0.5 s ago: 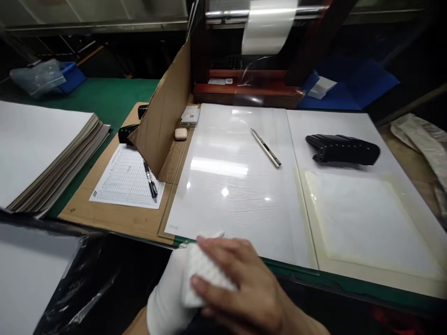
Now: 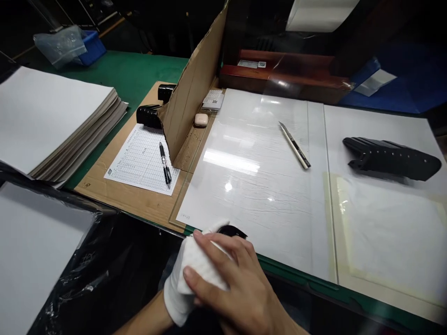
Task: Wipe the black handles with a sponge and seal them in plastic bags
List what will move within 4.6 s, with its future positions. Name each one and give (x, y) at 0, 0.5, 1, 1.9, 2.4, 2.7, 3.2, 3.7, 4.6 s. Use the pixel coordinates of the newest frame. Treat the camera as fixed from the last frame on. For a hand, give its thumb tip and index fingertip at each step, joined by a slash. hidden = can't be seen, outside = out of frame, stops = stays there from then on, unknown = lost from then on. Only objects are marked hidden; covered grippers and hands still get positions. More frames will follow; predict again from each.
white sponge: (203, 263) (209, 245) (213, 154) (210, 148) stops
black curved handle: (200, 270) (197, 273) (193, 246) outside outside (329, 271) (236, 238) (248, 218) (267, 186)
right hand: (223, 274)/(205, 258) (219, 252)/(201, 233) (200, 162)/(206, 146) (391, 299)/(389, 295) unknown

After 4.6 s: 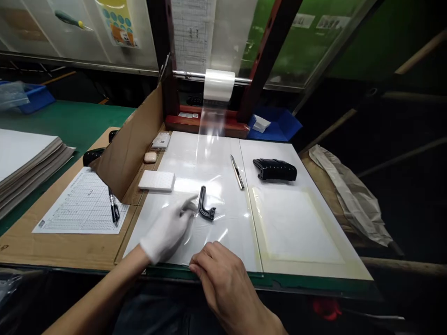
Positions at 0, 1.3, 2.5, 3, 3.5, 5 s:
white sponge: (156, 181) (156, 181) (154, 178) (200, 248) (186, 295) (204, 244)
black curved handle: hidden hidden (120, 259) hidden hidden (172, 281)
clear plastic film bag: (208, 191) (205, 201) stops
left hand: (195, 210)/(200, 198) (262, 182)/(255, 178) (121, 258)/(132, 246) (189, 250)/(194, 243) unknown
right hand: (195, 263)/(189, 271) (258, 232)/(252, 225) (145, 192)/(146, 173) (195, 258)/(189, 231) (186, 288)/(175, 263) (196, 257)/(184, 243)

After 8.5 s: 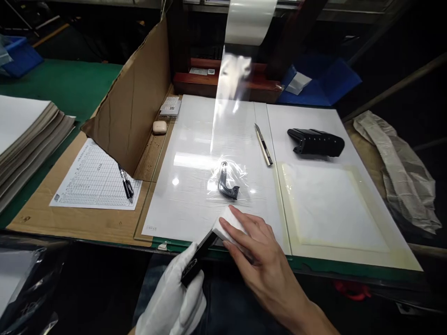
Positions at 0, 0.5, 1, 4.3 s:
white sponge: (229, 226) (244, 247) (207, 237) (184, 158)
black curved handle: (198, 258) (209, 259) (178, 262) (280, 266)
left hand: (198, 247)/(213, 269) (215, 270)/(219, 258) (200, 259)/(206, 240) (290, 246)/(310, 263)
right hand: (228, 251)/(212, 231) (249, 265)/(230, 230) (204, 271)/(181, 260) (300, 309)/(315, 320)

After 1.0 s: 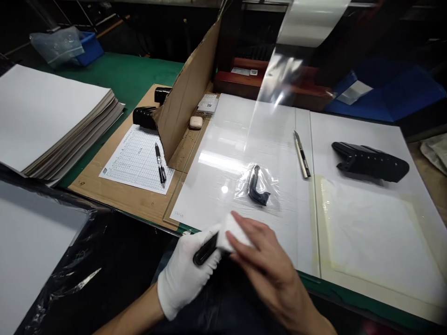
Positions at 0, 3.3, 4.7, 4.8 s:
white sponge: (233, 234) (220, 154) stops
black curved handle: (205, 250) (319, 283) (277, 163) (277, 163)
clear plastic film bag: (258, 186) (258, 186) (266, 179) (266, 179)
left hand: (227, 253)/(232, 236) (339, 264)/(355, 290) (242, 188)/(238, 194) (241, 191)/(237, 198)
right hand: (232, 265)/(214, 248) (340, 334)/outside (277, 204)/(278, 202) (278, 205)/(277, 209)

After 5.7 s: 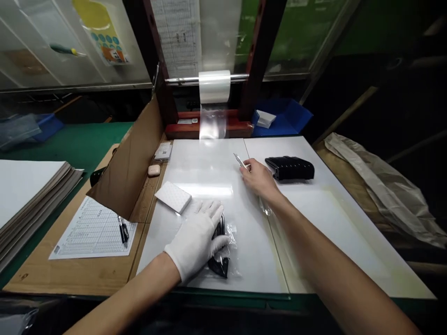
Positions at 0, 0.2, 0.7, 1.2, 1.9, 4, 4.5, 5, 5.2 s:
black curved handle: (215, 262) (211, 254) (211, 254) (211, 254) (212, 258) outside outside hidden hidden
black curved handle: (221, 226) (218, 220) (218, 220) (218, 220) (218, 221) outside outside hidden hidden
silver utility knife: (242, 164) (238, 163) (244, 171) (241, 177) stops
clear plastic film bag: (221, 242) (214, 236) (218, 239) (216, 235) (215, 236) outside outside hidden hidden
left hand: (226, 235)/(225, 212) (211, 186)/(209, 161) (205, 186)/(203, 160) (205, 186)/(204, 161) (202, 265)/(214, 261) outside unknown
right hand: (241, 166)/(243, 165) (238, 165)/(237, 166) (245, 164)/(241, 171) (218, 186)/(220, 190) (240, 259)/(229, 266) unknown

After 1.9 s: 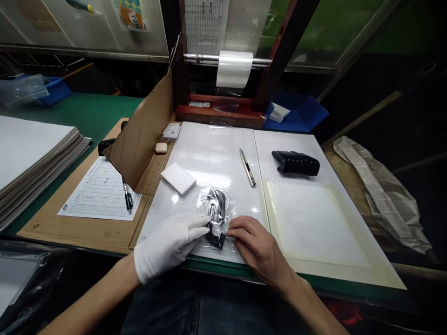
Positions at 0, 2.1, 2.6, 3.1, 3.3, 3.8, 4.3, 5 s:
white sponge: (178, 180) (178, 180) (178, 180) (178, 180) (178, 180) (178, 180) (178, 180) (184, 246)
black curved handle: (212, 233) outside outside hidden hidden hidden hidden hidden
black curved handle: (220, 203) outside outside hidden hidden hidden hidden hidden
black curved handle: hidden hidden hidden hidden hidden (258, 201) (176, 249) (170, 261)
clear plastic film bag: (216, 215) outside outside hidden hidden hidden hidden hidden
left hand: (204, 236)/(214, 234) outside unknown

